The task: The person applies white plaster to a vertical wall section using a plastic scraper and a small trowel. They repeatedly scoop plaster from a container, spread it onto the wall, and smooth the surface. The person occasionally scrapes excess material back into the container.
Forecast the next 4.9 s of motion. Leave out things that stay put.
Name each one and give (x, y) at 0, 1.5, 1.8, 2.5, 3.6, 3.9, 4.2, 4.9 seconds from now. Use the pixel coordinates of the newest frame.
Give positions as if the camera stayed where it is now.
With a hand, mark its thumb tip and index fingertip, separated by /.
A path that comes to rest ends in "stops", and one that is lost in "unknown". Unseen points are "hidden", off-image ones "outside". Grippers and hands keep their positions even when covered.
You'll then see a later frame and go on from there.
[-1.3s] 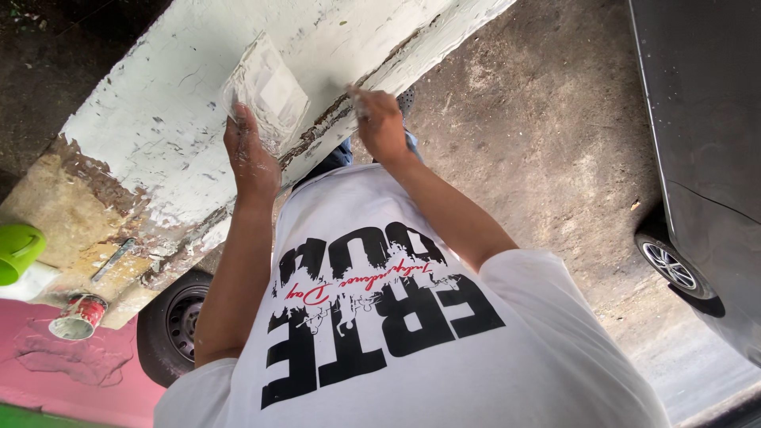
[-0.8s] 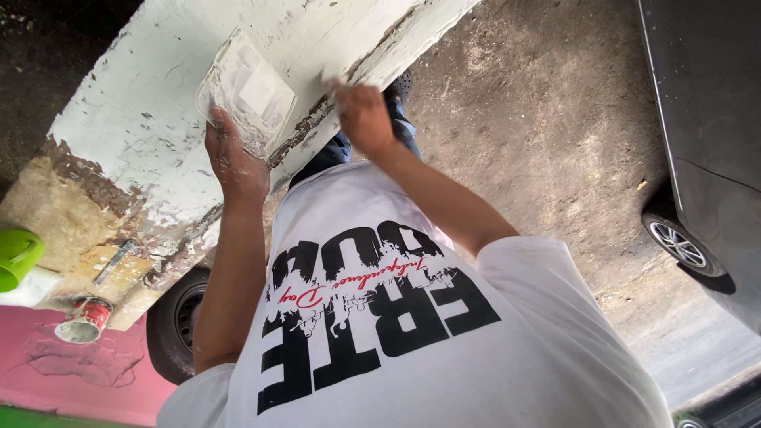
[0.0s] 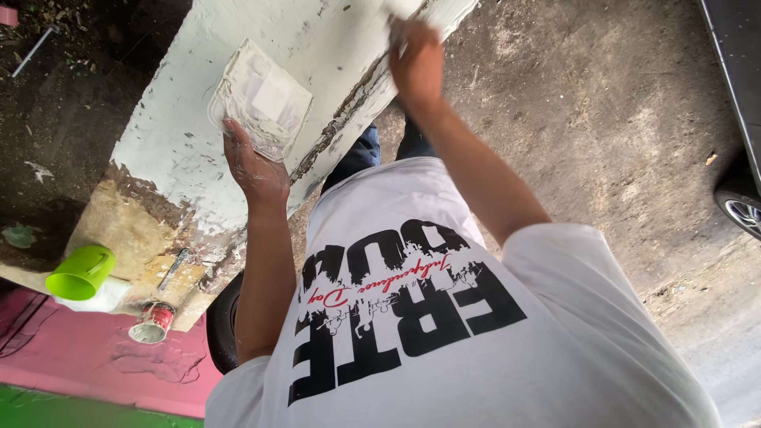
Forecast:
square plastic tray smeared with plaster: (262, 100) (263, 108) (274, 86) (299, 116) (325, 135) (330, 132) (337, 136) (252, 124)
small flat plaster scraper: (395, 26) (322, 97) (376, 52) (331, 139) (342, 168) (338, 143) (363, 122) (409, 85)
left hand: (227, 127)/(234, 105) (207, 129)/(218, 101) (248, 116)/(231, 93) (298, 148)/(306, 133) (301, 162)/(311, 136) (308, 160)/(310, 134) (319, 158)/(319, 134) (247, 164)/(227, 146)
right hand: (400, 37)/(395, 43) (340, 112)/(336, 109) (383, 67)/(373, 61) (342, 138)/(336, 131) (366, 174)/(342, 173) (368, 163)/(350, 165) (371, 144)/(357, 134) (413, 95)/(413, 82)

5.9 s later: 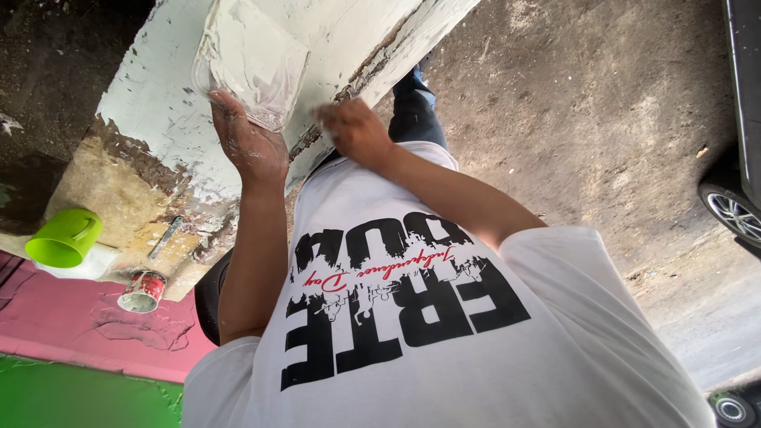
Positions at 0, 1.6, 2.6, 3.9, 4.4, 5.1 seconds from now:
square plastic tray smeared with plaster: (251, 62) (251, 62) (346, 65) (330, 49) (256, 118) (236, 141)
small flat plaster scraper: (323, 117) hidden (373, 44) (440, 56) (401, 46) (350, 78)
left hand: (214, 97)/(222, 72) (211, 103)/(220, 72) (307, 68)/(330, 50) (291, 69)/(306, 39) (223, 155)/(228, 122) (196, 171)/(188, 145)

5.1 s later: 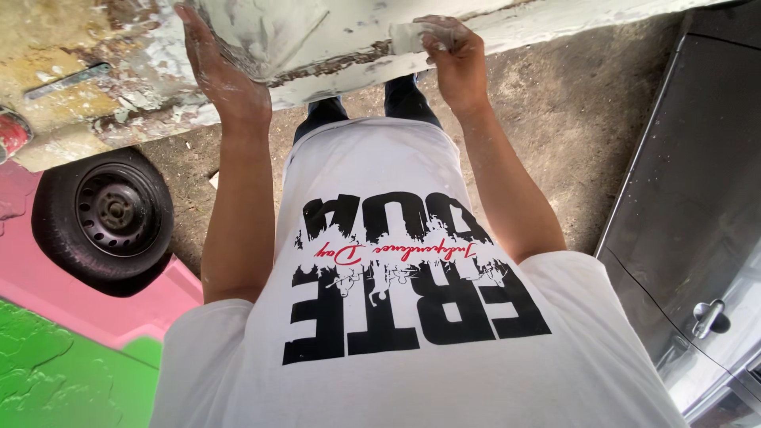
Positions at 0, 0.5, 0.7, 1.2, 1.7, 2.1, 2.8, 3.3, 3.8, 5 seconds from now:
square plastic tray smeared with plaster: (259, 26) (271, 20) (297, 23) outside outside outside outside (330, 7) outside (326, 16)
small flat plaster scraper: (413, 37) outside (435, 25) (395, 30) outside outside outside (426, 17) (378, 38) (382, 35)
left hand: (198, 30)/outside (211, 25)/(219, 8) (236, 24)/outside outside outside outside outside (277, 8)/outside (327, 19)/outside (288, 26)/(310, 17)
right hand: (425, 36)/(420, 25) outside (447, 41)/(439, 25) (412, 46)/(405, 39) outside outside (455, 12)/outside (430, 27)/(429, 21) (382, 41)/(377, 20) (379, 31)/(369, 29)

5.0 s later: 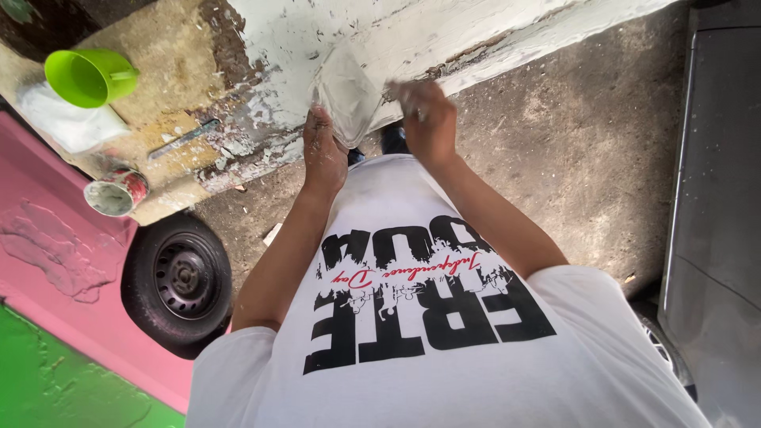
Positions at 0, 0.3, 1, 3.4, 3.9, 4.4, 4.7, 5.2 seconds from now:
square plastic tray smeared with plaster: (347, 93) (349, 94) (338, 89) (239, 104) (240, 100) (249, 99) (252, 92) (271, 85)
small flat plaster scraper: (398, 93) (377, 111) (363, 95) (388, 29) (319, 72) (426, 11) (313, 111) (338, 94)
left hand: (320, 111)/(335, 98) (332, 111)/(347, 99) (347, 110)/(343, 94) (180, 134)/(195, 106) (177, 126)/(195, 95) (189, 118)/(208, 90) (198, 116)/(212, 86) (231, 110)/(247, 86)
right hand: (395, 91)/(386, 92) (389, 103)/(382, 108) (366, 96)/(358, 83) (386, 35)/(385, 25) (323, 80)/(320, 81) (427, 6)/outside (313, 127)/(310, 122) (353, 100)/(345, 83)

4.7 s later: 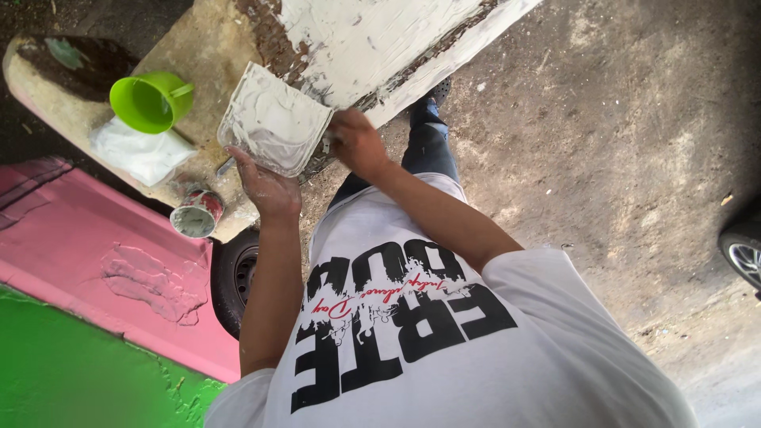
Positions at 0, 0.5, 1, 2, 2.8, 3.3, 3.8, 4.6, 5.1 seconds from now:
square plastic tray smeared with plaster: (275, 120) (292, 109) (331, 115) (289, 123) (275, 142) (282, 132) (289, 118) (299, 106) (300, 112)
small flat plaster scraper: (334, 125) (356, 107) (363, 100) (314, 128) (424, 119) (443, 116) (492, 84) (420, 89) (458, 50)
left hand: (230, 151)/(240, 119) (259, 139)/(271, 112) (310, 130)/(326, 118) (302, 155)/(300, 136) (243, 173)/(246, 159) (234, 155)/(237, 138) (238, 136)/(239, 120) (245, 119)/(245, 109) (242, 125)/(242, 107)
right hand: (337, 140)/(332, 137) (371, 110)/(362, 96) (370, 100)/(368, 89) (315, 128)/(310, 122) (430, 121)/(429, 115) (453, 119)/(451, 115) (500, 90)/(494, 90) (426, 89)/(420, 76) (479, 46)/(467, 49)

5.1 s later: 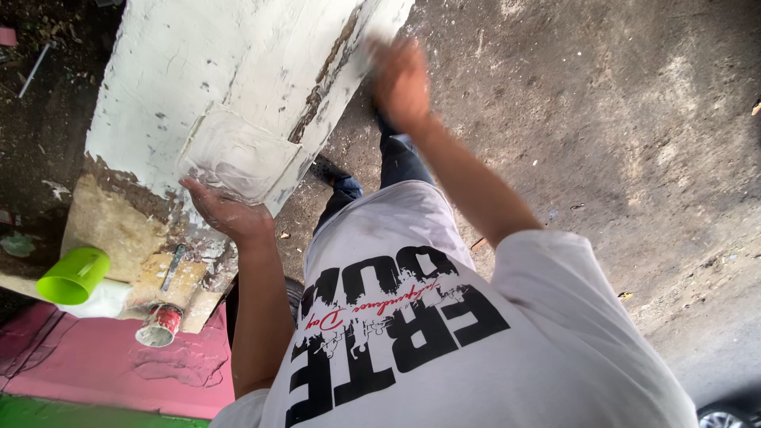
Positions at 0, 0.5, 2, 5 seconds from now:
square plastic tray smeared with plaster: (239, 153) (241, 153) (238, 157) (247, 134)
small flat plaster scraper: (373, 52) (410, 26) (442, 20) hidden
left hand: (181, 184)/(188, 162) (186, 185)/(193, 166) (180, 188)/(185, 167) (209, 179)/(210, 166)
right hand: (394, 42)/(382, 48) (420, 37)/(424, 24) (449, 17)/(441, 29) outside

